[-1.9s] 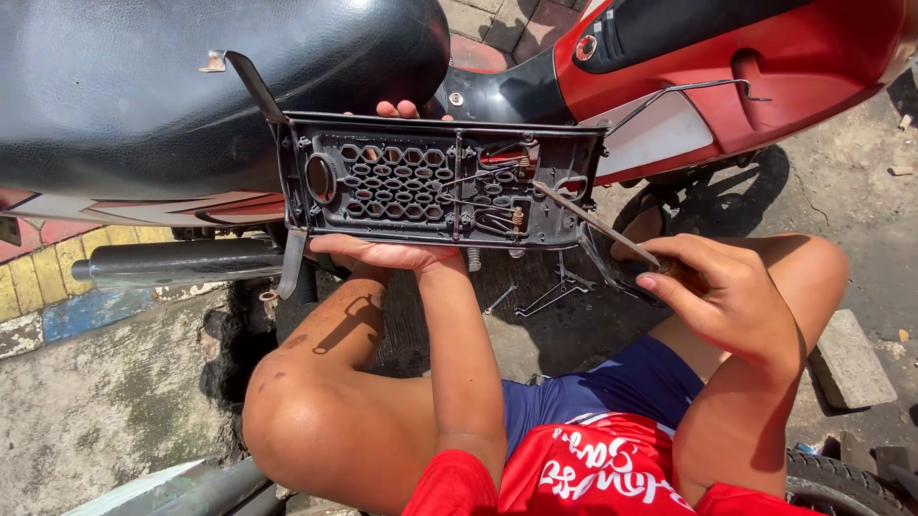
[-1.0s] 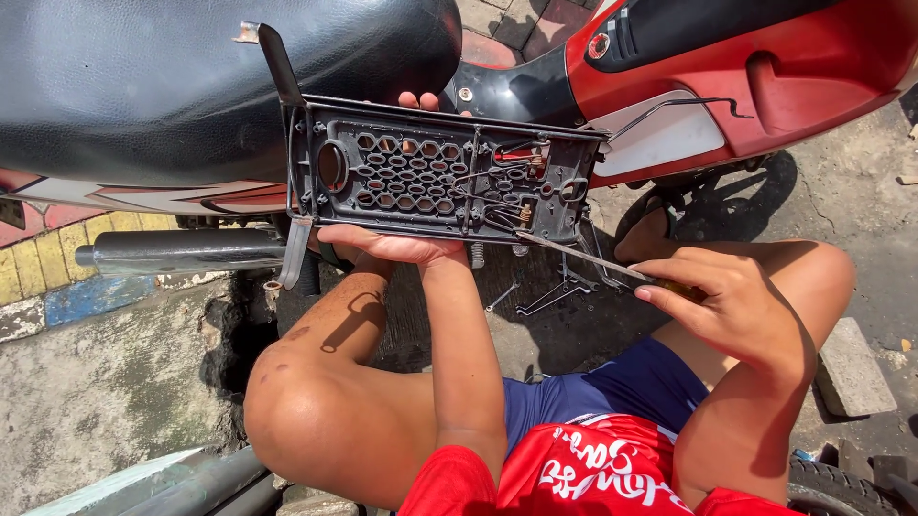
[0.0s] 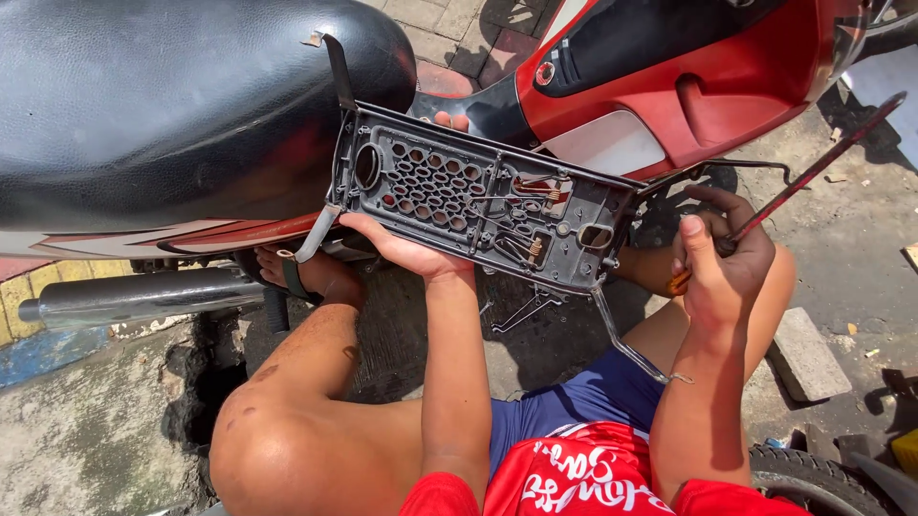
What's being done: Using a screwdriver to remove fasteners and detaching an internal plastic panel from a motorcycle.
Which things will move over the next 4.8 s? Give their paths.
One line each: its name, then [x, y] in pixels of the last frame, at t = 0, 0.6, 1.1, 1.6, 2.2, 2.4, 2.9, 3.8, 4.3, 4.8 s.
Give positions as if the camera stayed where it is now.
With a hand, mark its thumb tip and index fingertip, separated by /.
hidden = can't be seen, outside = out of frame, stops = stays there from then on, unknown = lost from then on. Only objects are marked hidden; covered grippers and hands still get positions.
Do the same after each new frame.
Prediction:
black plastic carrier panel with metal brackets: [480, 202] [514, 213] [561, 257] [639, 248] [578, 232] [577, 243] [572, 236] [565, 212] [576, 218] [574, 228]
orange-handled screwdriver: [767, 212] [714, 235] [782, 275] [795, 228] [620, 176] [605, 190] [606, 179] [610, 177] stops
left hand: [340, 213]/[405, 118] [374, 203]/[426, 128] [472, 200]/[513, 169] [484, 204]/[466, 214] [573, 205]/[566, 196] [566, 214]/[564, 205] [558, 213]/[559, 193] [588, 243]/[586, 237] [586, 227]/[578, 229] [561, 209]/[560, 198]
right hand: [687, 216]/[693, 193] [651, 238]/[667, 201] [707, 289]/[690, 289] [683, 232]/[683, 249] [579, 207]/[594, 223] [564, 221]/[576, 234] [564, 208]/[571, 227] [570, 207]/[578, 227] stops

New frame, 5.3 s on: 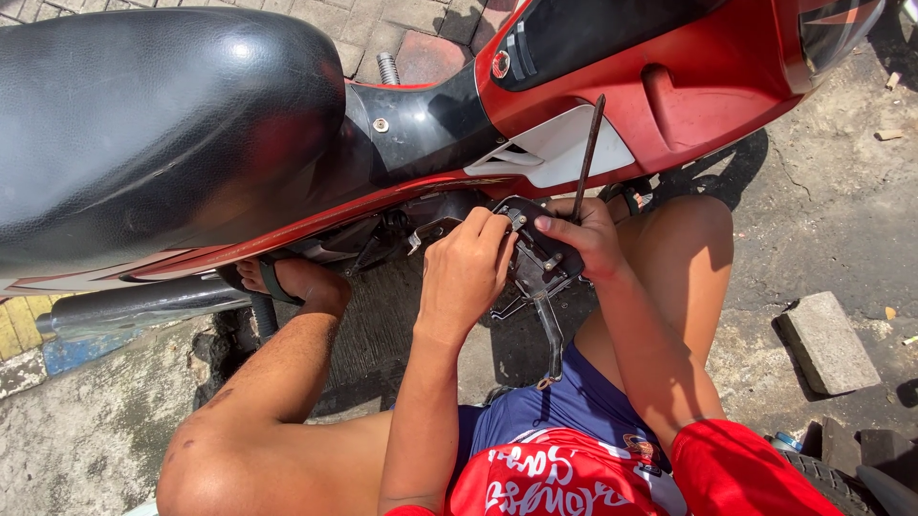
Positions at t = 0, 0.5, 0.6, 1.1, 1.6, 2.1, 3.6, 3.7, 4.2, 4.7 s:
black plastic carrier panel with metal brackets: [535, 251] [536, 250] [536, 250] [539, 238] [533, 230] [517, 221] [500, 284] [489, 280] [461, 223] [443, 190]
orange-handled screwdriver: [584, 181] [584, 180] [584, 180] [589, 173] [581, 175] [586, 170] [527, 197] [520, 181] [550, 152] [534, 198]
left hand: [511, 236]/[506, 231] [513, 236]/[510, 231] [513, 234]/[509, 230] [540, 255]/[540, 237] [550, 258]/[542, 242] [566, 258]/[550, 251] [373, 361]/[357, 297] [409, 347]/[407, 260] [448, 244]/[409, 271] [433, 187]/[448, 195]
right hand: [535, 220]/[548, 238] [535, 219]/[550, 238] [536, 220]/[549, 237] [542, 213]/[548, 232] [541, 214]/[550, 234] [547, 205]/[555, 225] [508, 247]/[519, 260] [499, 242]/[507, 256] [518, 161]/[513, 177] [515, 216]/[507, 194]

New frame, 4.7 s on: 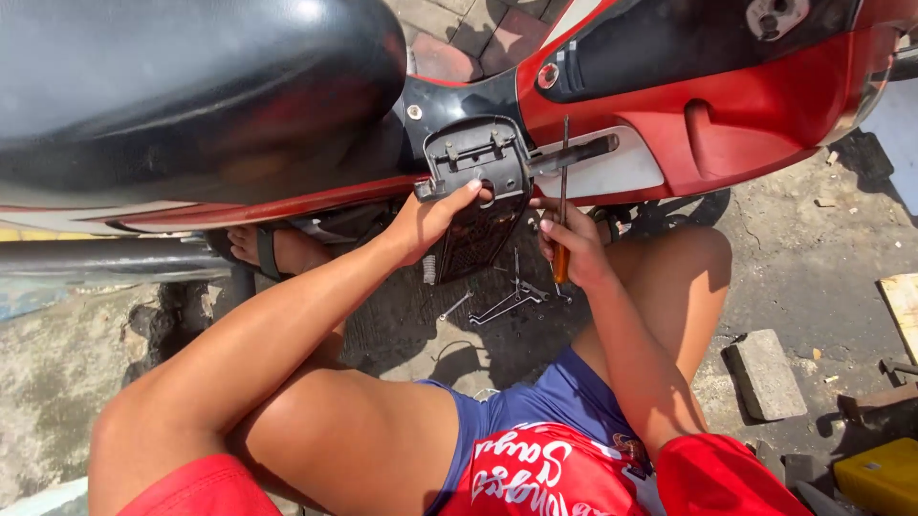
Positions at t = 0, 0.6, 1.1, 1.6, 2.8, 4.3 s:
black plastic carrier panel with metal brackets: [480, 186] [490, 193] [479, 187] [473, 169] [468, 225] [467, 219]
orange-handled screwdriver: [562, 208] [545, 213] [527, 211] [515, 211] [517, 224] [688, 220]
left hand: [482, 181]/[489, 192] [490, 177]/[487, 183] [470, 199]/[458, 205] [436, 194]/[418, 170] [455, 219]/[458, 221] [444, 217]/[454, 219]
right hand: [543, 222]/[534, 201] [530, 225]/[528, 233] [514, 209]/[511, 216] [502, 192]/[497, 199] [516, 234]/[504, 231] [663, 244]/[639, 219]

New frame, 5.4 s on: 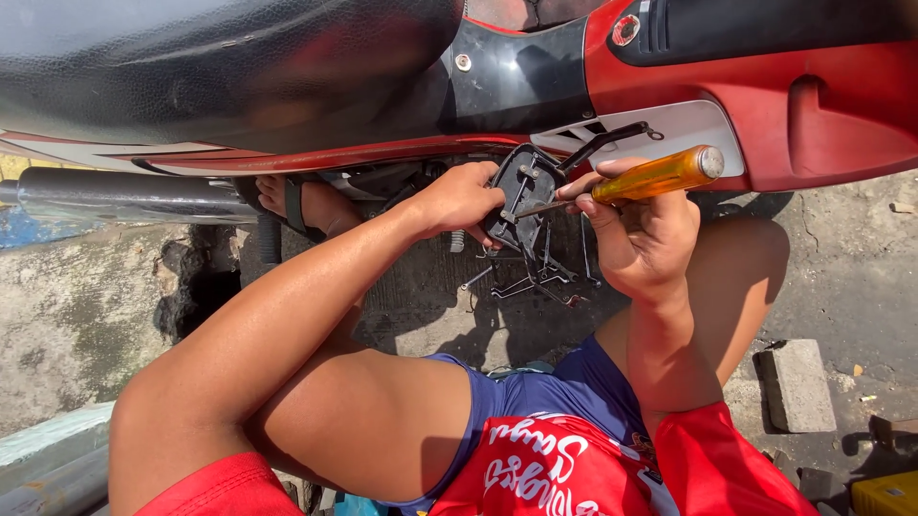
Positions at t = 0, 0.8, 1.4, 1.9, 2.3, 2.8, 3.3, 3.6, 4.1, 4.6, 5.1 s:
black plastic carrier panel with metal brackets: [524, 198] [522, 199] [522, 197] [523, 198] [524, 199] [535, 214] [537, 223] [532, 220] stops
orange-handled screwdriver: [610, 191] [601, 198] [600, 206] [598, 207] [601, 208] [610, 229] [608, 250] [601, 248] [595, 249] [605, 249] [598, 245]
left hand: [504, 197]/[513, 194] [502, 197]/[512, 195] [502, 197]/[513, 197] [502, 197]/[512, 197] [502, 198]/[511, 198] [517, 211]/[524, 214] [511, 222]/[525, 223] [501, 217]/[518, 220] stops
right hand: [586, 196]/[606, 169] [584, 203]/[597, 162] [580, 217]/[584, 178] [579, 217]/[584, 179] [572, 221]/[590, 169] [638, 256]/[604, 178] [641, 254]/[739, 231] [648, 266]/[684, 222] [658, 259]/[662, 230] [670, 251]/[688, 221] [668, 260]/[688, 232]

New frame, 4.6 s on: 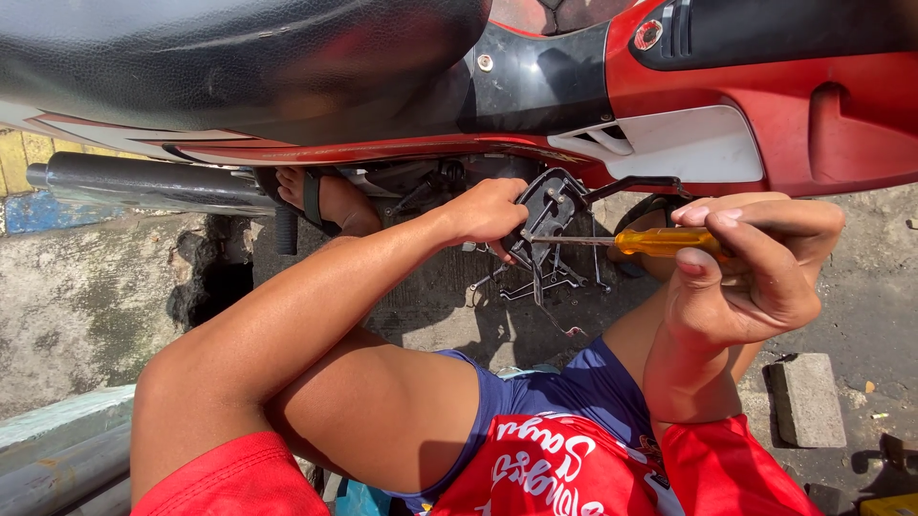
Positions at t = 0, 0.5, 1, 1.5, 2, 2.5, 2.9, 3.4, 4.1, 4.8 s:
right hand: [693, 245]/[711, 217] [690, 254]/[710, 228] [690, 261]/[702, 234] [674, 266]/[689, 246] [674, 259]/[696, 241] [663, 275]/[698, 258] [679, 266]/[690, 243] [694, 270]/[692, 248] [682, 273]/[708, 249] [675, 246]/[703, 234]

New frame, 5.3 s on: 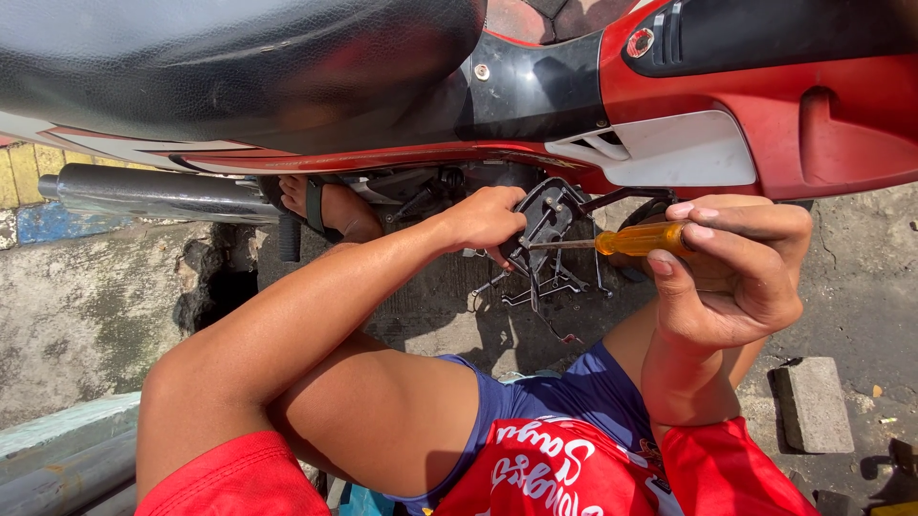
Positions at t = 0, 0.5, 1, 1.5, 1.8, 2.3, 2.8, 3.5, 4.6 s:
left hand: [516, 221]/[532, 225] [534, 221]/[528, 226] [537, 240]/[530, 228] stops
right hand: [663, 247]/[692, 232] [670, 258]/[709, 255] [657, 280]/[694, 255] [687, 263]/[684, 242] [674, 262]/[699, 252] [653, 279]/[696, 254] [664, 280]/[698, 252] [682, 276]/[696, 251] [680, 270]/[697, 256]

